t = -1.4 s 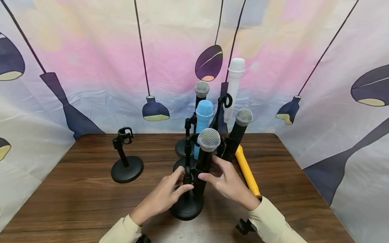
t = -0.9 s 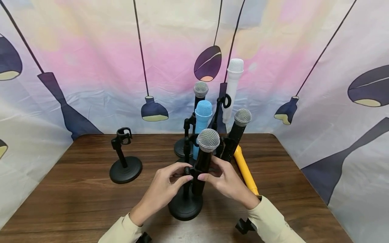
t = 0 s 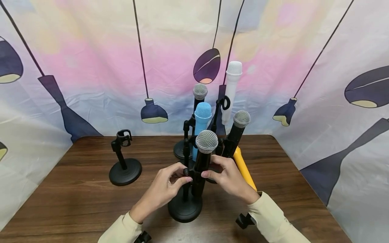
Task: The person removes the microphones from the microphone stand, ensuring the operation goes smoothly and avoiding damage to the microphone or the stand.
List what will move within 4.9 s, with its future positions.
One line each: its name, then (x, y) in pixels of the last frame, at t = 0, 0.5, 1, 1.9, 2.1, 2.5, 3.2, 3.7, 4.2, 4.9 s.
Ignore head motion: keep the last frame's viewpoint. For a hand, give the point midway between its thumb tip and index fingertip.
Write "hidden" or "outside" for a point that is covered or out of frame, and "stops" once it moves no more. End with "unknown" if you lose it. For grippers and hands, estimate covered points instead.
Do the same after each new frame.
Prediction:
black microphone with silver mesh head: (202, 162) (202, 160) (203, 160) (204, 158) (204, 157) (204, 156) (205, 154) (205, 153) (206, 151) (208, 149)
right hand: (195, 170) (196, 167) (195, 166) (196, 163) stops

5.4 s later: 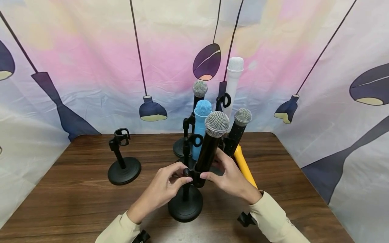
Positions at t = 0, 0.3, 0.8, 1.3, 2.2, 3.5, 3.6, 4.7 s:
black microphone with silver mesh head: (208, 147) (207, 145) (207, 143) (209, 142) (210, 140) (211, 136) (211, 136) (215, 129)
right hand: (196, 161) (196, 161) (195, 162) (195, 161) (196, 160) (196, 159) (196, 159) (200, 153)

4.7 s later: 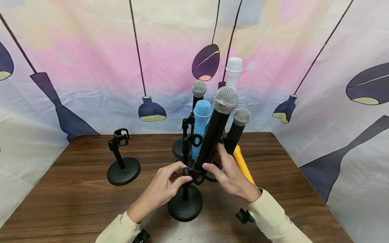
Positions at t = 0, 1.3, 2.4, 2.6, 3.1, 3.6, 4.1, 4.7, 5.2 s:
black microphone with silver mesh head: (215, 129) (224, 124) (250, 132) (254, 133) (261, 137) (261, 142) (260, 146) (258, 153) (256, 159)
black microphone stand with ring clip: (185, 196) (186, 196) (167, 200) (161, 200) (147, 200) (135, 200) (124, 199) (113, 198) (108, 195)
left hand: (186, 178) (186, 178) (164, 179) (157, 178) (140, 178) (126, 176) (112, 175) (99, 174) (93, 173)
right hand: (200, 153) (209, 147) (235, 153) (239, 154) (248, 156) (252, 158) (254, 160) (255, 165) (255, 169)

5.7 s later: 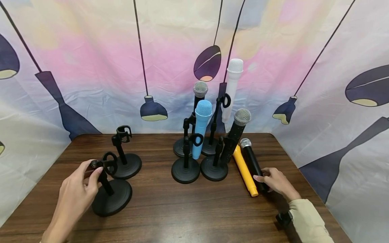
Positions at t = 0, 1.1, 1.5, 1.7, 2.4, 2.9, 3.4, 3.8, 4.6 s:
light blue microphone: (201, 128) (201, 128) (201, 128) (201, 128) (201, 128) (201, 128) (201, 128) (199, 130) (197, 138)
black microphone stand with ring clip: (186, 163) (186, 163) (186, 163) (186, 163) (186, 163) (186, 163) (186, 163) (185, 165) (182, 172)
left hand: (93, 165) (90, 155) (101, 145) (124, 145) (174, 141) (186, 143) (186, 146) (185, 148) (181, 158)
right hand: (254, 174) (252, 173) (255, 168) (255, 166) (242, 164) (230, 165) (220, 164) (213, 158) (192, 143)

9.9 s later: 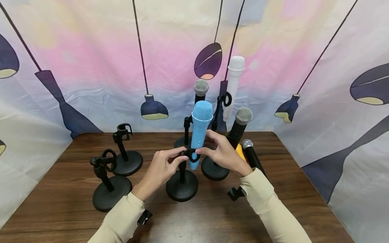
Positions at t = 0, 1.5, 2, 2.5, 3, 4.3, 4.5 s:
light blue microphone: (199, 133) (200, 126) (201, 123) (201, 121) (202, 120) (210, 113) (212, 113)
right hand: (191, 144) (192, 143) (192, 143) (192, 143) (193, 141) (197, 132) (198, 130)

